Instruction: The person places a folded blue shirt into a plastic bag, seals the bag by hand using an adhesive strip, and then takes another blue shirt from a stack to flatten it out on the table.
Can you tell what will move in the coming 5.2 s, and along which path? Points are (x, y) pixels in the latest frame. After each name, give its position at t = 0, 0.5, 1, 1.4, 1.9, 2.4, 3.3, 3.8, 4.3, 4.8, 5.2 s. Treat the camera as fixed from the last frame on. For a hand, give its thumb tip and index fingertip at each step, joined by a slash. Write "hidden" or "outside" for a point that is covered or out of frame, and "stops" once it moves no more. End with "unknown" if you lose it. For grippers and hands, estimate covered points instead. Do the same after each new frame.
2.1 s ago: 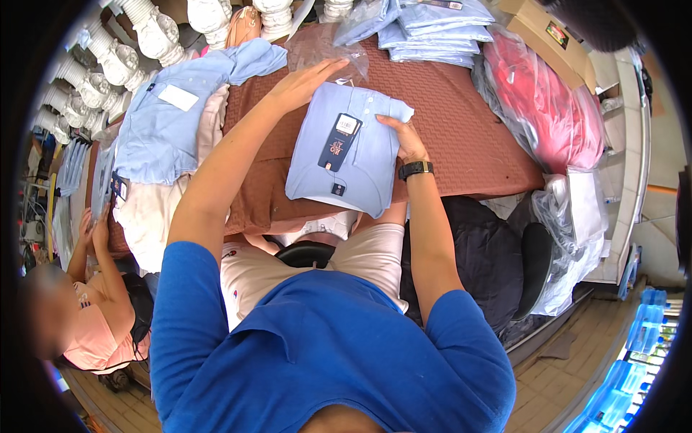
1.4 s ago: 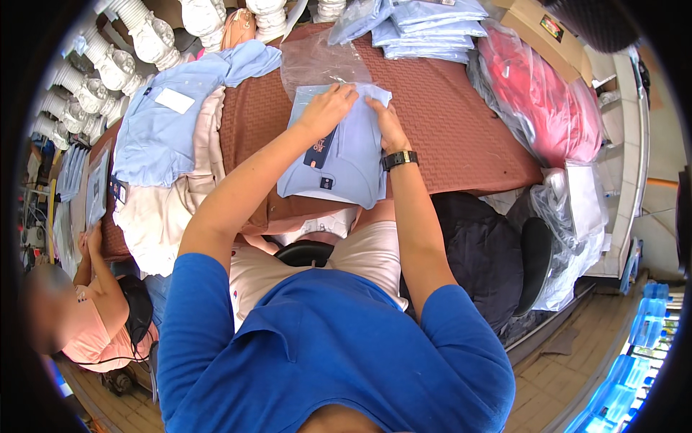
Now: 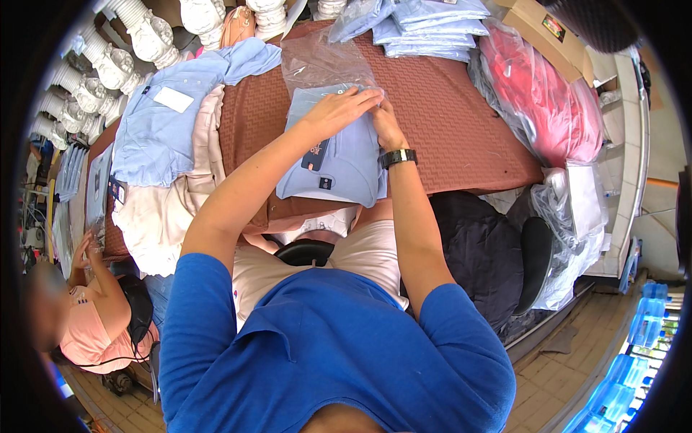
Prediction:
folded light blue shirt with navy tag: (337, 149) (337, 151) (338, 149) (336, 148) (335, 148) (332, 148) (329, 143) (336, 138) stops
left hand: (356, 108)/(382, 95) (357, 114)/(380, 102) (353, 113)/(379, 100) (360, 113)/(385, 101) (353, 112)/(381, 101) (368, 106)/(380, 97) (296, 141)/(283, 142) (312, 157)/(309, 155) (318, 163)/(330, 159) (321, 163)/(327, 160) (297, 119)/(305, 131)
right hand: (367, 101)/(364, 85) (368, 107)/(360, 100) (373, 104)/(366, 97) (369, 103)/(363, 100) (368, 105)/(362, 92) (364, 109)/(365, 98) (363, 138)/(381, 142) (368, 158)/(375, 157) (381, 170)/(386, 181) (366, 153)/(347, 149) (354, 158)/(349, 154)

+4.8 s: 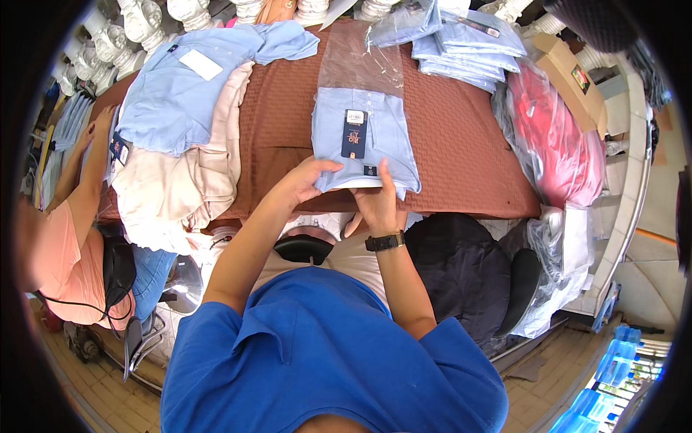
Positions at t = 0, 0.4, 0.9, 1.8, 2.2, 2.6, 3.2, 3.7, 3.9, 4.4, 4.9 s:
folded light blue shirt with navy tag: (363, 140) (364, 139) (368, 136) (369, 135) (368, 141) (355, 136) (353, 136) (353, 139) (351, 136) stops
left hand: (342, 163)/(347, 161) (324, 114)/(328, 128) (329, 94)/(331, 91) (336, 84)/(331, 83) (329, 103)/(336, 109) (331, 173)/(328, 160) (334, 159)/(340, 154) (337, 165)/(337, 159) (343, 160)/(339, 155) (349, 149)/(354, 145) (351, 160)/(349, 150)
right hand: (390, 162)/(369, 154) (374, 165)/(368, 159) (371, 165)/(368, 159) (373, 166)/(372, 157) (367, 167)/(374, 159) (354, 162)/(355, 157) (383, 178)/(386, 178) (391, 176)/(405, 172) (385, 168)/(394, 168) (377, 169)/(382, 169) (402, 150)/(412, 135)

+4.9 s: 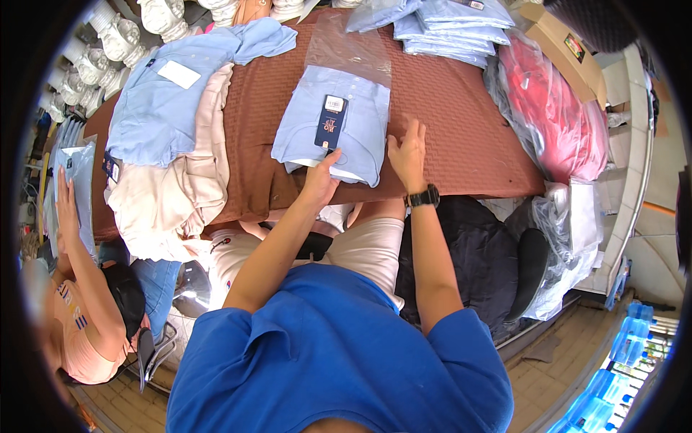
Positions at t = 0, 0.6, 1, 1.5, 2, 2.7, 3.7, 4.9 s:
clear plastic bag: (349, 52) (349, 52) (349, 52) (349, 52) (349, 52) (349, 52) (359, 67) (365, 63)
left hand: (340, 151)/(338, 140) (329, 145)/(329, 135) (333, 140)/(332, 127) (340, 146)/(337, 131) (344, 147)/(341, 134) (316, 145)/(321, 136) (315, 137)/(316, 145) (318, 137)/(316, 147)
right hand: (393, 135)/(401, 118) (390, 112)/(386, 106) (387, 115)/(395, 105) (340, 125)/(336, 92) (352, 103)/(343, 82) (369, 122)/(362, 91) (353, 93)/(355, 92) (366, 81)/(366, 81)

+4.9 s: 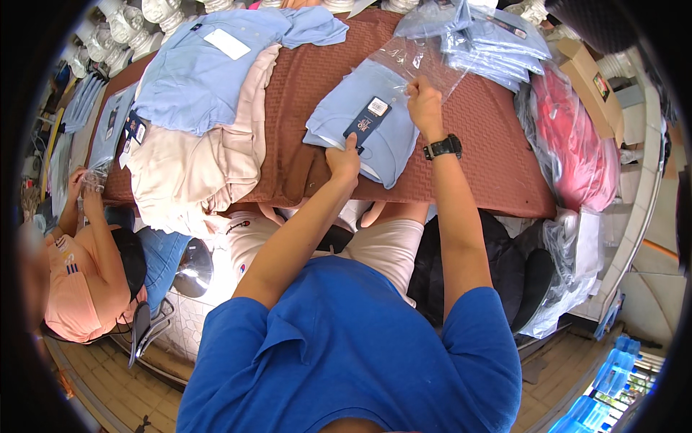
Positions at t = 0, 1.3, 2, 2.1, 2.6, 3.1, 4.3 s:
folded light blue shirt with navy tag: (365, 119) (380, 107) (375, 108) (378, 108) (376, 109) (378, 104) (381, 111)
left hand: (355, 133)/(350, 142) (368, 128)/(362, 117) (364, 126)/(357, 118) (366, 126)/(359, 119) (371, 124)/(359, 117) (374, 123)/(359, 114) (367, 140)/(360, 129)
right hand: (410, 86)/(410, 87) (367, 106)/(358, 90) (392, 131)/(402, 112) (380, 128)/(389, 112) (389, 110)/(392, 108) (391, 113)/(391, 107) (366, 112)/(362, 100)

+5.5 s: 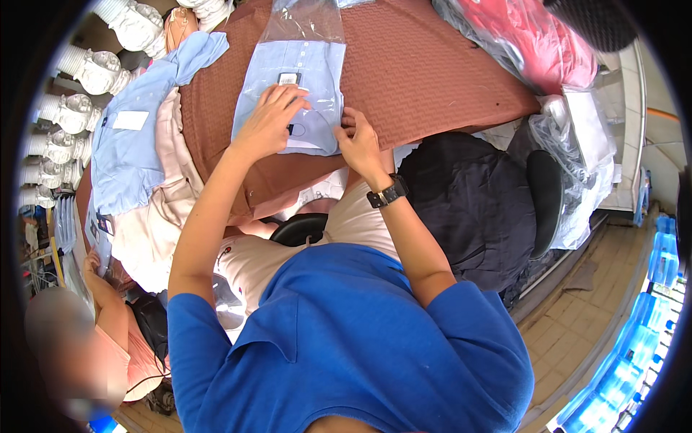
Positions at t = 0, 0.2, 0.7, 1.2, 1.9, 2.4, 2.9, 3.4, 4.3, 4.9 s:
folded light blue shirt with navy tag: (292, 95) (291, 96) (292, 94) (289, 93) (287, 93) (292, 91) (287, 93) (287, 81) (286, 89) (288, 87)
left hand: (289, 117)/(306, 106) (289, 121)/(304, 107) (324, 116)/(326, 108) (311, 101)/(321, 93) (302, 131)/(324, 99) (312, 154)/(327, 107) (306, 136)/(325, 109) (291, 116)/(306, 87) (298, 114)/(303, 99) (303, 91)/(306, 87)
right hand: (337, 127)/(346, 110) (331, 134)/(342, 114) (330, 128)/(338, 107) (321, 123)/(330, 99) (328, 108)/(326, 97) (336, 101)/(325, 97) (326, 103)/(318, 101) (318, 96)/(304, 84) (312, 119)/(313, 84) (308, 113)/(313, 79)

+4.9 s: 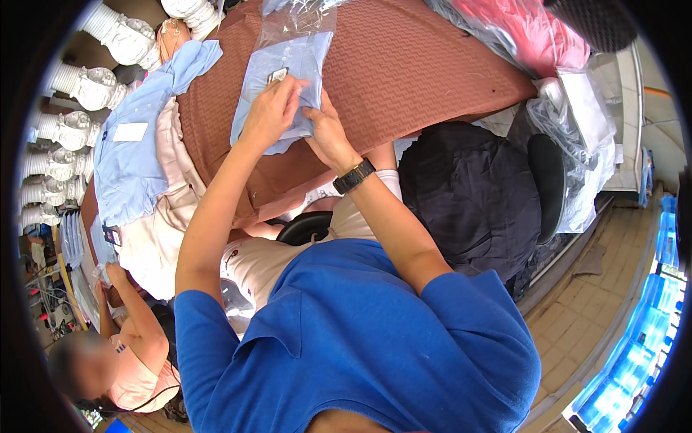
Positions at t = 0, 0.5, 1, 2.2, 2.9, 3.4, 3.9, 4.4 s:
folded light blue shirt with navy tag: (283, 89) (291, 86) (290, 82) (286, 80) (292, 79) (286, 73) (284, 71) (293, 76)
clear plastic bag: (292, 47) (294, 51) (289, 51) (290, 48) (287, 47) (288, 44) (273, 57) (269, 74)
left hand: (298, 91)/(301, 87) (247, 104)/(234, 107) (251, 111)/(258, 112) (272, 97)/(278, 89) (297, 105)/(276, 94) (295, 98)/(266, 89) (292, 97)/(263, 88) (301, 105)/(287, 94)
right hand: (305, 113)/(308, 79) (323, 99)/(327, 80) (327, 101)/(331, 97) (324, 99)/(321, 73) (313, 77)/(308, 68) (291, 82)/(283, 78) (282, 107)/(265, 100) (273, 136)/(252, 124)

